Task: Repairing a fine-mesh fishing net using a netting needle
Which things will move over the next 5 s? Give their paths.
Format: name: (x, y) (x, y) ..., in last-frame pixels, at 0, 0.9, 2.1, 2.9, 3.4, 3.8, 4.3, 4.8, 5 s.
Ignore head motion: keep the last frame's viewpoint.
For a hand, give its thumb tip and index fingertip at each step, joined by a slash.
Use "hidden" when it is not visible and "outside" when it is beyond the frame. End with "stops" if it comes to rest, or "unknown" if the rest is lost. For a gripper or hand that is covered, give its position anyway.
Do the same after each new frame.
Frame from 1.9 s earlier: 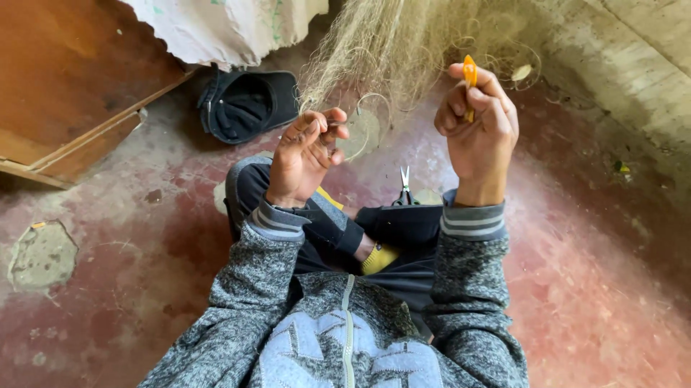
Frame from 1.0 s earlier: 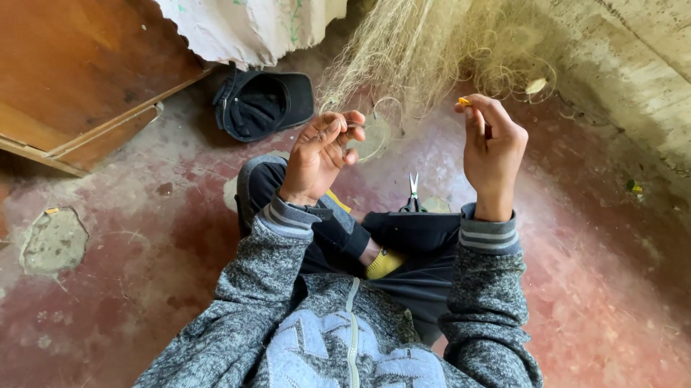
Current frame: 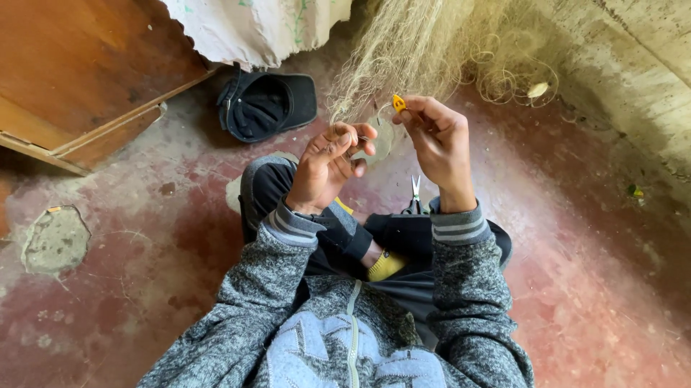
orange netting needle: (401, 106) (381, 102) (348, 210) (442, 154) (394, 165) (472, 172) (407, 234) (324, 207) (323, 212)
pale fine-mesh fishing net: (419, 48) (421, 47) (448, 55) (440, 54) (438, 55) stops
left hand: (350, 137)/(352, 144) (355, 139)/(359, 142) (394, 135)/(398, 140) (376, 136)/(381, 138) (385, 141)/(387, 142) (362, 134)/(368, 134) (376, 135)/(376, 134) (388, 145)/(385, 141) (378, 136)/(378, 135)
right hand: (401, 113)/(396, 107) (390, 101)/(385, 95) (353, 219)/(343, 211) (449, 162)/(440, 152) (398, 175)/(394, 164) (483, 178)/(483, 164) (420, 241)/(409, 231) (330, 212)/(323, 201) (334, 216)/(327, 208)

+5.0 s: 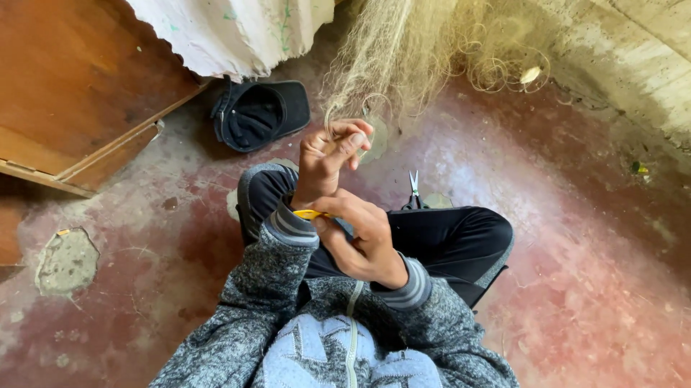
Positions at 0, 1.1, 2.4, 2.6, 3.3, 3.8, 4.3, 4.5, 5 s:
orange netting needle: (311, 214) (561, 97) (421, 239) (430, 264) (436, 278) stops
black-handled scissors: (415, 194) (415, 194) (415, 194) (415, 194) (415, 194) (414, 186) (362, 204) (349, 207) (401, 196)
pale fine-mesh fishing net: (408, 52) (402, 47) (387, 33) (390, 26) (379, 18) (378, 21) (373, 19) (375, 16) (378, 15)
left hand: (361, 135)/(361, 134) (329, 124)/(331, 123) (316, 116)/(322, 115) (314, 115)/(320, 115) (310, 109)/(315, 112) (311, 114)/(315, 117) (301, 117)/(308, 117) (307, 116)/(312, 117) (310, 114)/(315, 116)
right hand: (317, 217)/(310, 209) (565, 100)/(565, 92) (405, 191)/(389, 184) (421, 229)/(399, 234) (489, 144)/(492, 122) (402, 190)/(413, 190) (362, 191)/(359, 190) (346, 208)/(346, 214) (389, 214)/(387, 166)

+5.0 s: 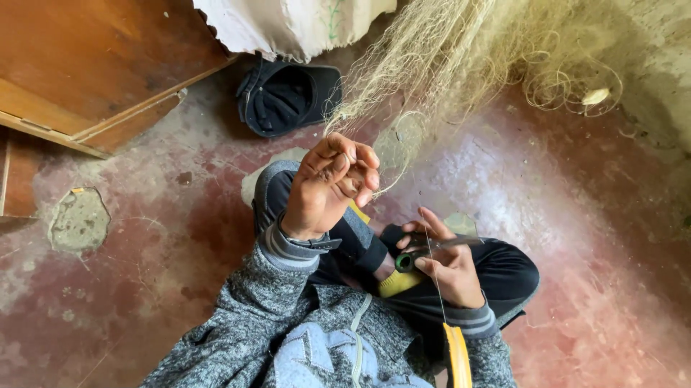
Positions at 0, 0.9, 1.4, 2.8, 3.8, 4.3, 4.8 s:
black-handled scissors: (430, 248) (409, 197) (403, 186) (428, 209) (420, 253) (452, 192) (426, 207)
pale fine-mesh fishing net: (453, 56) (464, 55) (462, 56) (460, 63) (467, 67) (464, 56) (449, 52)
left hand: (347, 158)/(352, 160) (352, 162)/(357, 163) (353, 164)/(358, 165) (343, 173)/(348, 174) (334, 161)/(339, 163) (341, 165)/(346, 167) (342, 164)/(347, 165)
right hand: (413, 264)/(420, 209) (402, 216)/(410, 184) (404, 203)/(408, 177) (462, 224)/(452, 196) (418, 282)/(414, 244) (451, 211)/(460, 197) (424, 179)/(430, 163)

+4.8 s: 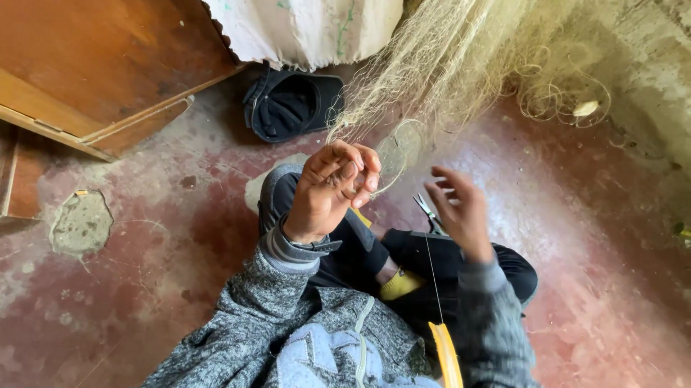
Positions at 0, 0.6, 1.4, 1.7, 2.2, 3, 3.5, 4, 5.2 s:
orange netting needle: (446, 357) (506, 212) (451, 128) (459, 132) (465, 141) (461, 138) (451, 143) (457, 138) (475, 147)
pale fine-mesh fishing net: (453, 63) (438, 58) (440, 68) (448, 72) (455, 80) stops
left hand: (353, 165)/(358, 167) (354, 157)/(356, 158) (363, 145)/(365, 144) (365, 137)/(369, 137) (367, 144)/(371, 146) (351, 143)/(356, 141) (347, 141)/(350, 141) (336, 140)/(341, 140) (338, 133)/(342, 135)
right hand: (426, 184)/(432, 169) (508, 212)/(507, 199) (429, 119)/(423, 117) (438, 124)/(432, 123) (446, 128)/(440, 127) (438, 130)/(431, 129) (413, 136)/(417, 114) (429, 125)/(424, 115) (442, 133)/(440, 122)

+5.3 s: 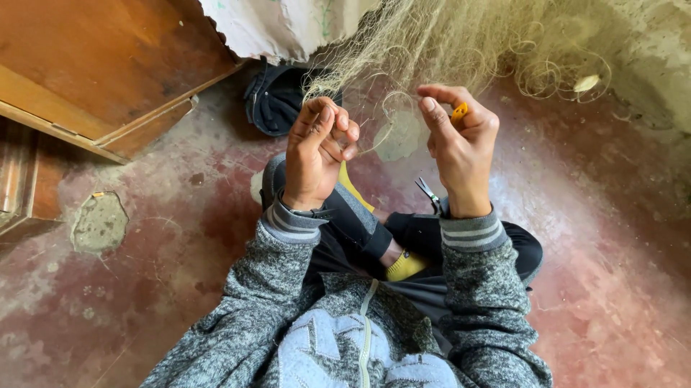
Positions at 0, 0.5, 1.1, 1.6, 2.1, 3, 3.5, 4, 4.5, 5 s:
orange netting needle: (459, 112) (439, 110) (380, 151) (419, 166) (457, 168) (469, 156) (474, 148) (472, 146) (460, 182) (437, 210)
pale fine-mesh fishing net: (434, 43) (430, 46) (431, 49) (434, 48) (461, 50) (471, 52) stops
left hand: (327, 108)/(332, 111) (329, 115)/(333, 117) (351, 130)/(351, 129) (354, 111)/(364, 106) (416, 118)/(415, 107) (425, 124)/(443, 107) (440, 135)/(451, 117) (432, 128)/(436, 125) (421, 104)/(424, 108) (420, 94)/(424, 97)
right hand: (426, 101)/(425, 92) (406, 90)/(406, 88) (364, 130)/(353, 119) (400, 134)/(396, 131) (438, 140)/(427, 140) (448, 133)/(435, 134) (450, 133)/(438, 139) (441, 131)/(434, 137) (430, 154)/(423, 147) (405, 184)/(398, 179)

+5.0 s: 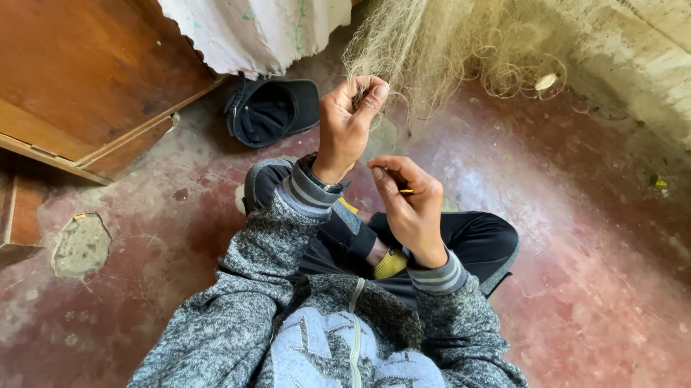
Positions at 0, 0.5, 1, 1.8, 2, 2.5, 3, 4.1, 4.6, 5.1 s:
orange netting needle: (407, 192) (392, 199) (432, 203) (448, 184) (418, 185) (396, 187) (419, 168) (413, 107) (411, 105) (407, 108)
pale fine-mesh fishing net: (426, 47) (431, 46) (431, 45) (413, 43) (414, 42) (415, 39) (406, 35) (398, 23) (402, 22) (405, 22)
left hand: (383, 88)/(387, 90) (385, 85)/(389, 90) (378, 86)/(379, 90) (353, 76)/(355, 77) (347, 75)/(350, 88) (361, 79)/(363, 76) (345, 76)/(347, 73) (342, 69)/(343, 69) (345, 74)/(347, 74) (350, 75)/(352, 74)
right hand: (376, 170)/(369, 166) (371, 182)/(363, 176) (407, 177)/(401, 173) (418, 165)/(412, 163) (389, 168)/(384, 167) (369, 172)/(362, 171) (427, 140)/(411, 151) (447, 86)/(416, 92) (409, 111)/(402, 101) (404, 110)/(399, 106)

